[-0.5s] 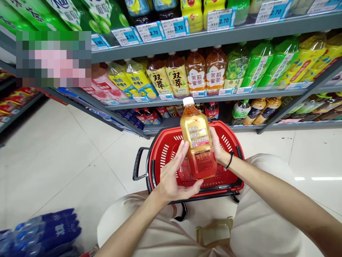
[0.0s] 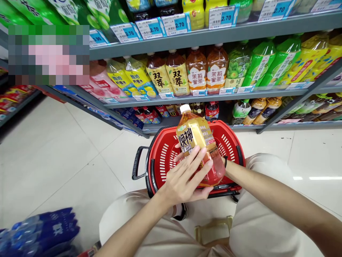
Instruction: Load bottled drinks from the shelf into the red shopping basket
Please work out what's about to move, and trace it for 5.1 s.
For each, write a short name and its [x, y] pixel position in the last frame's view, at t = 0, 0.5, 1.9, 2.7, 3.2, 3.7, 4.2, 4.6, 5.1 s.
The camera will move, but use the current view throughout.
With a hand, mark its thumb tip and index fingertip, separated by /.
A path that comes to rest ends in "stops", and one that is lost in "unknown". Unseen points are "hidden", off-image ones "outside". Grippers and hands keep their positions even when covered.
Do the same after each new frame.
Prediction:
gold and red energy drink bottle: [199, 148] [195, 147] [172, 156] [160, 158] [162, 156] [162, 152] [160, 155] [164, 158] [178, 146]
left hand: [211, 186]/[213, 161] [197, 173]/[189, 137] [151, 133]/[160, 136] [131, 129]/[144, 132] [127, 134]/[140, 135] [123, 141]/[146, 132] [125, 140]/[145, 133] [133, 136]/[145, 133] [151, 136]/[158, 139]

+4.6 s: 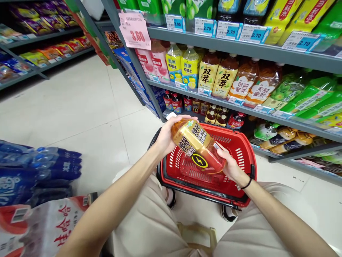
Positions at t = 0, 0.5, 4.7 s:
gold and red energy drink bottle: [197, 146] [209, 141] [212, 161]
yellow-label tea bottle with cream cap: [211, 116] [211, 116] [177, 110]
left hand: [183, 116]/[190, 118] [192, 122]/[191, 127] [167, 106]/[166, 107]

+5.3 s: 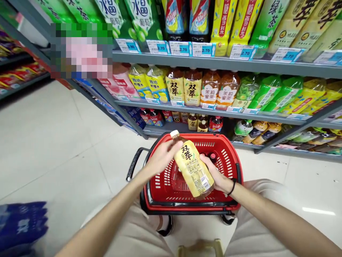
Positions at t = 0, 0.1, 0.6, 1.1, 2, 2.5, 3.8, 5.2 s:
yellow-label tea bottle with cream cap: [192, 166] [192, 163] [191, 169] [179, 148] [197, 154] [196, 155] [199, 162] [184, 152]
left hand: [183, 143]/[183, 146] [187, 148]/[184, 141] [199, 181]/[189, 151] [179, 135]/[174, 132] [203, 179]/[179, 147] [203, 180]/[183, 145] [203, 188]/[190, 154] [173, 136]/[171, 129]
right hand: [197, 154]/[184, 165] [200, 151]/[186, 158] [193, 156]/[189, 153] [188, 143]/[182, 145] [204, 140]/[193, 151] [203, 141]/[186, 152] [208, 146]/[182, 167] [190, 153]/[176, 156]

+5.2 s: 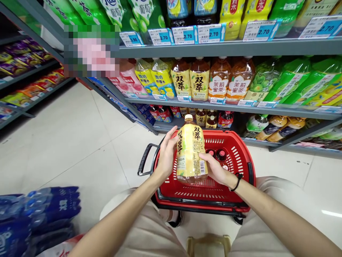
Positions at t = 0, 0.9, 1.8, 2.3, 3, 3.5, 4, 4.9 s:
yellow-label tea bottle with cream cap: [191, 151] [177, 151] [179, 146] [181, 143] [177, 150] [179, 149] [180, 149] [205, 160]
left hand: [179, 135]/[177, 126] [154, 125]/[165, 121] [156, 125]/[161, 125] [155, 123]/[170, 123] [151, 123]/[168, 124] [154, 125]/[165, 125] [153, 124]/[161, 126] [194, 148]/[193, 150]
right hand: [197, 153]/[183, 155] [192, 156]/[181, 162] [196, 154]/[186, 168] [195, 159]/[196, 145] [195, 173]/[194, 150] [195, 173]/[194, 148] [197, 170]/[199, 146] [236, 137]/[239, 138]

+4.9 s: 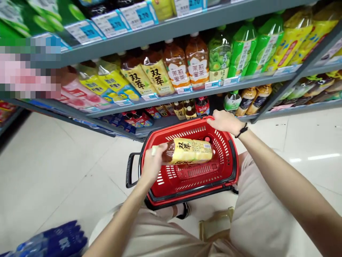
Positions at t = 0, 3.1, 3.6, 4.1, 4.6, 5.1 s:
yellow-label tea bottle with cream cap: [186, 151] [196, 176] stops
yellow-label tea bottle with cream cap: [190, 110] hidden [174, 117] [127, 125] [158, 136] [153, 143]

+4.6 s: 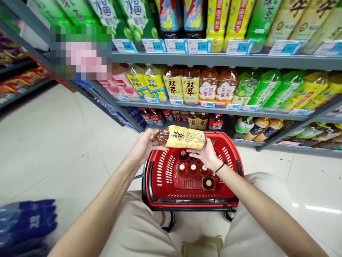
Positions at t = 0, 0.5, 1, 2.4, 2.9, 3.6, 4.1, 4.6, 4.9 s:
yellow-label tea bottle with cream cap: [181, 138] [177, 143] [173, 140] [182, 161] [180, 162] [171, 148] [175, 147] [175, 151] [174, 152]
left hand: [159, 130]/[163, 133] [151, 122]/[158, 131] [163, 132]/[164, 125] [184, 163]/[179, 138] [183, 161]/[177, 141] [154, 126]/[165, 129] [154, 125]/[168, 127] [166, 141]/[171, 132] [167, 144]/[169, 131]
right hand: [203, 140]/[190, 141] [198, 137]/[185, 144] [188, 149]/[190, 136] [188, 149]/[172, 162] [183, 153]/[168, 166] [190, 150]/[173, 158] [182, 166]/[182, 149] [183, 179]/[189, 147] [182, 183]/[189, 147]

